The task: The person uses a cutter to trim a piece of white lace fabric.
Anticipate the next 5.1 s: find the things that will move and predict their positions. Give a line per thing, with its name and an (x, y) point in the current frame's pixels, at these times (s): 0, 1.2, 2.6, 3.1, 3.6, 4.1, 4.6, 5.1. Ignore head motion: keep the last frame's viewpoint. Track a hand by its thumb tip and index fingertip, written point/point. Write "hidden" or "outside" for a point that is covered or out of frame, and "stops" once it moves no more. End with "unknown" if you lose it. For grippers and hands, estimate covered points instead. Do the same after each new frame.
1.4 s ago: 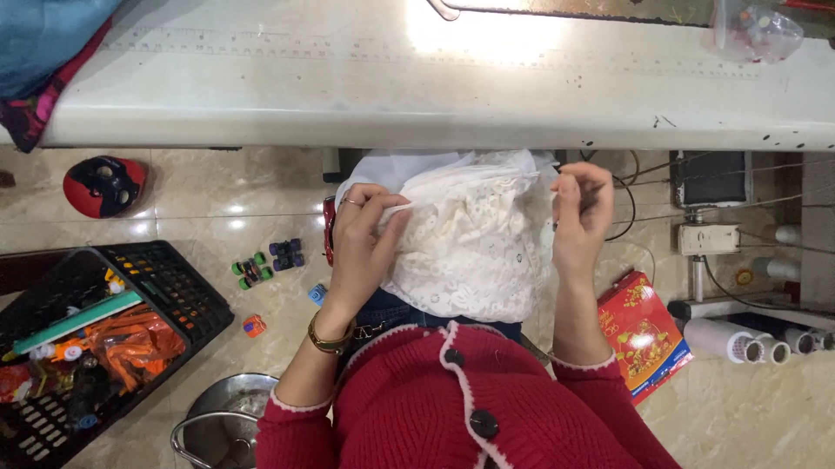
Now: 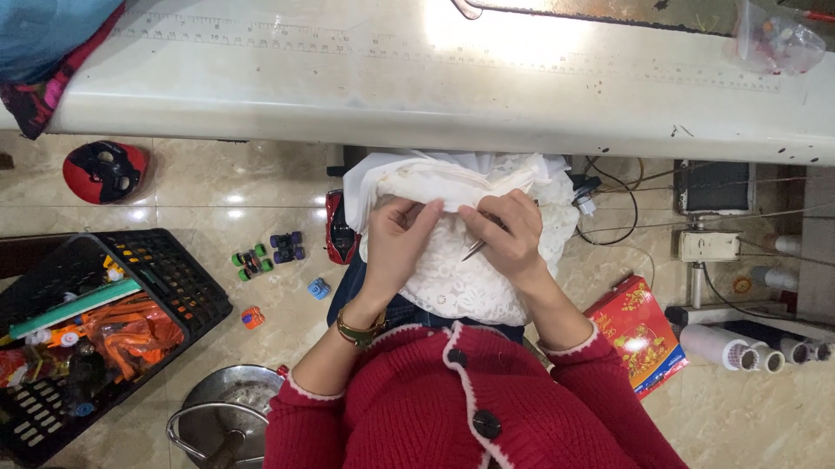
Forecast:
small metal thread snips: (478, 245) (473, 240) (466, 217) (471, 207) (529, 189) (536, 184) (569, 181) (542, 208)
left hand: (439, 203)/(439, 197) (457, 205)/(447, 181) (455, 209)/(449, 187) (420, 200)/(429, 188) (382, 171)/(376, 170) (385, 184)/(368, 181) (400, 212)/(389, 214) (411, 194)/(412, 207)
right hand: (463, 208)/(462, 210) (475, 227)/(458, 194) (471, 213)/(457, 195) (472, 209)/(454, 187) (501, 179)/(498, 157) (519, 168)/(521, 168) (552, 160)/(555, 166) (512, 190)/(516, 176)

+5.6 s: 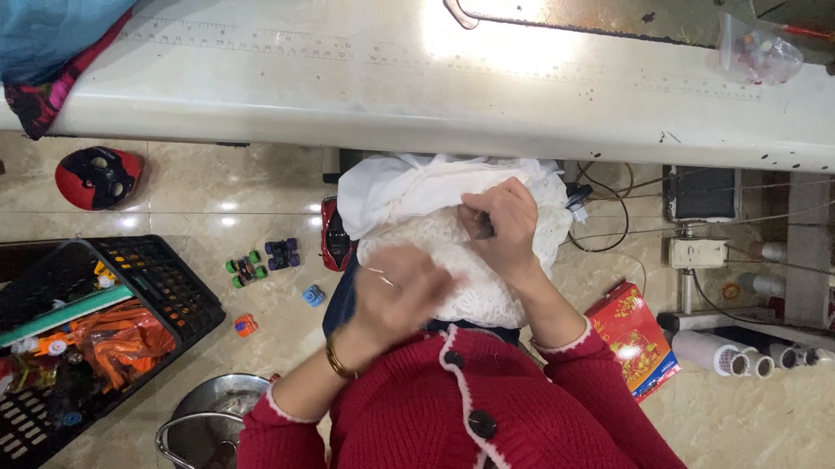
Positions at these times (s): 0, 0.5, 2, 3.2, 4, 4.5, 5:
small metal thread snips: (484, 224) (475, 253) (442, 228) (446, 221) stops
left hand: (448, 285)/(443, 281) (421, 211)/(428, 212) (413, 214)/(414, 207) (416, 216)/(422, 216) stops
right hand: (466, 195)/(463, 200) (455, 210)/(454, 219) (438, 233)/(418, 200) (440, 226)/(423, 195) stops

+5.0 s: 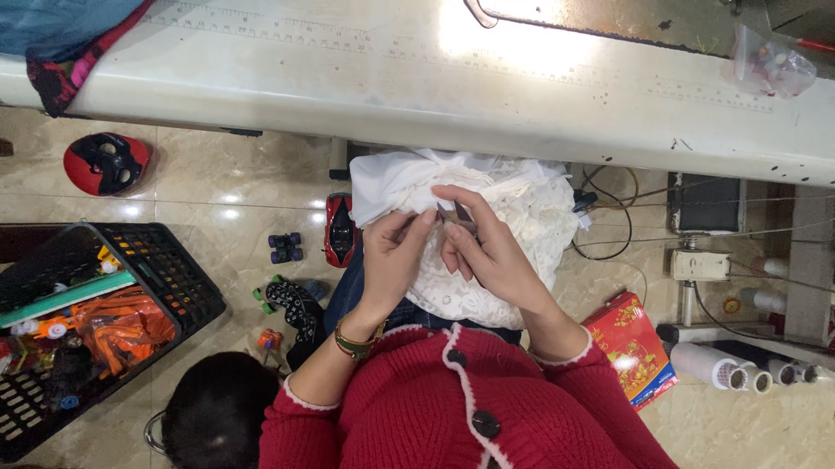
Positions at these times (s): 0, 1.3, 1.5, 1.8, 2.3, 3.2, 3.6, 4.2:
small metal thread snips: (459, 219) (456, 220) (456, 219) (474, 211) (491, 200) (479, 193) (452, 215) (453, 214)
left hand: (425, 216)/(429, 214) (424, 217)/(431, 217) (427, 219)/(432, 217) (430, 220)/(435, 221) (432, 207)/(439, 202) (421, 202)/(425, 193) stops
right hand: (452, 226)/(437, 194) (451, 226)/(435, 194) (450, 223)/(437, 196) (454, 219)/(449, 184) (467, 198)/(464, 213) (475, 194)/(469, 161) (451, 218)/(435, 193) (451, 218)/(436, 192)

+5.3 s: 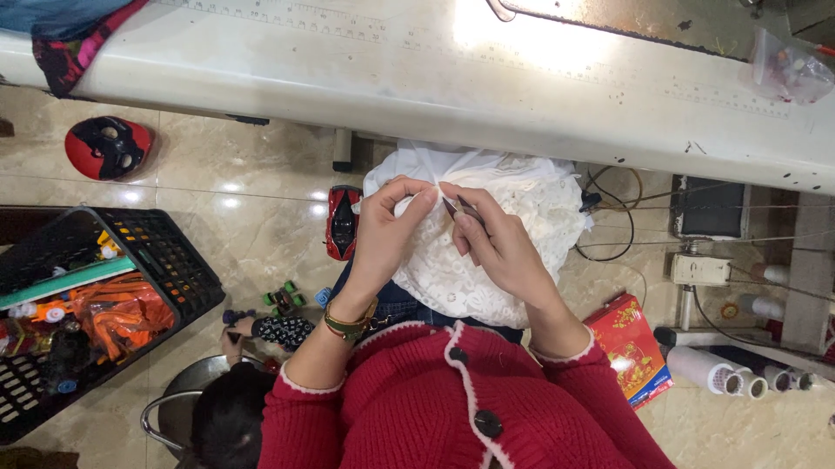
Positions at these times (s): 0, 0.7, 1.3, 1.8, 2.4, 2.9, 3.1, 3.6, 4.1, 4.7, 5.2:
small metal thread snips: (461, 211) (460, 208) (488, 219) (489, 214) (482, 230) (526, 203) (496, 206) (494, 219) (463, 217) (476, 213) (466, 218)
left hand: (437, 191)/(442, 194) (434, 192)/(443, 196) (434, 194)/(443, 198) (435, 196)/(443, 204) (453, 207)/(454, 202) (435, 208)/(429, 190) (430, 204)/(433, 196) (439, 213)/(435, 215) (436, 215)/(429, 217) (430, 208)/(425, 217) (434, 195)/(431, 209)
right hand: (463, 213)/(443, 190) (470, 215)/(462, 201) (463, 231)/(474, 190) (455, 200)/(465, 201) (450, 214)/(459, 217) (508, 196)/(510, 183) (470, 202)/(471, 177) (471, 229)/(484, 195) (459, 223)/(448, 225) (476, 217)/(464, 199) (469, 224)/(458, 201)

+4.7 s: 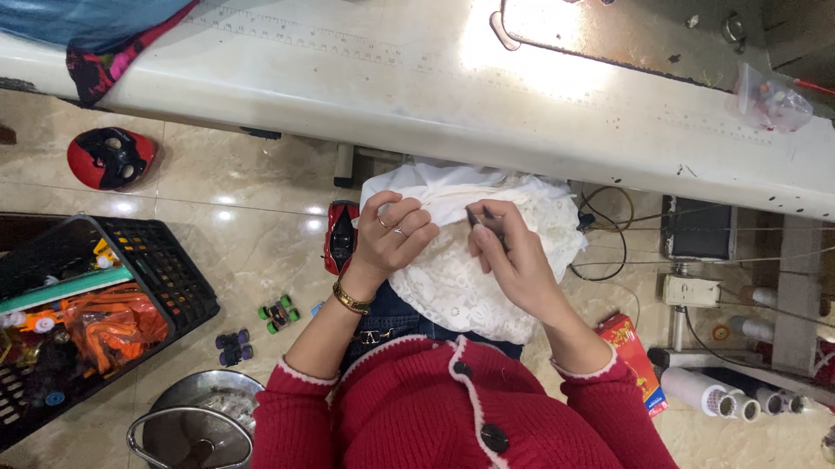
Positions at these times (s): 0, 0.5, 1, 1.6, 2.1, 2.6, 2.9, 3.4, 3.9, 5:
small metal thread snips: (481, 225) (471, 230) (468, 231) (502, 236) (530, 215) (561, 213) (578, 212) (499, 231) (494, 239) (491, 221)
left hand: (438, 220)/(431, 229) (442, 207)/(438, 220) (441, 207)/(428, 227) (448, 205)/(418, 229) (435, 209)/(427, 228) (473, 231)/(473, 238) (451, 210)/(458, 204) (458, 210)/(464, 219) (453, 202)/(457, 206) (459, 200)/(467, 209)
right hand: (482, 229)/(471, 211) (474, 236)/(464, 214) (468, 237)/(462, 216) (469, 224)/(468, 208) (503, 209)/(502, 217) (515, 195)/(518, 197) (553, 194)/(558, 181) (469, 222)/(470, 214) (471, 223)/(469, 230) (486, 225)/(485, 237)

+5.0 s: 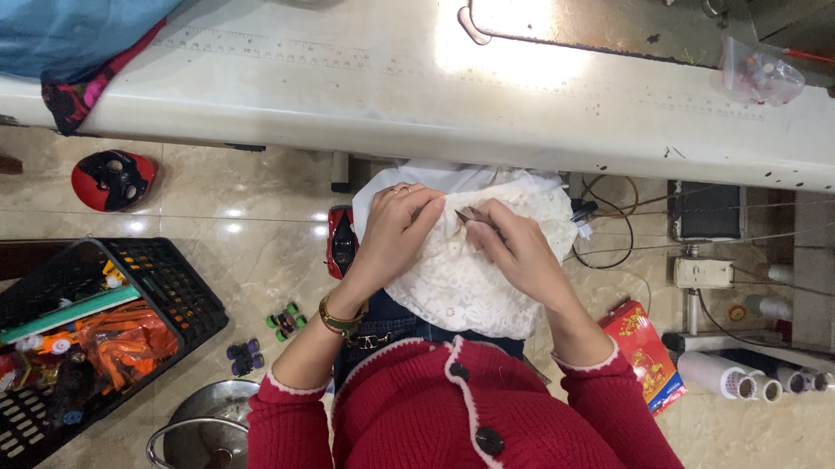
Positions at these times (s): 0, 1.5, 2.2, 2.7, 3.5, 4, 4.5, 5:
small metal thread snips: (475, 219) (516, 218) (497, 228) (574, 205) (516, 223) (479, 223) (485, 229) (517, 228)
left hand: (441, 200)/(451, 208) (447, 205)/(452, 218) (466, 218)/(464, 225) (442, 220)/(446, 215) (448, 218)/(447, 229) (447, 221)/(445, 228) (451, 224)/(448, 233) (470, 224)/(476, 209)
right hand: (470, 223)/(470, 235) (492, 200)/(493, 206) (490, 211)/(487, 216) (560, 186)/(555, 181) (487, 216)/(504, 195) (466, 237)/(474, 205) (457, 224)/(459, 210) (486, 214)/(492, 219)

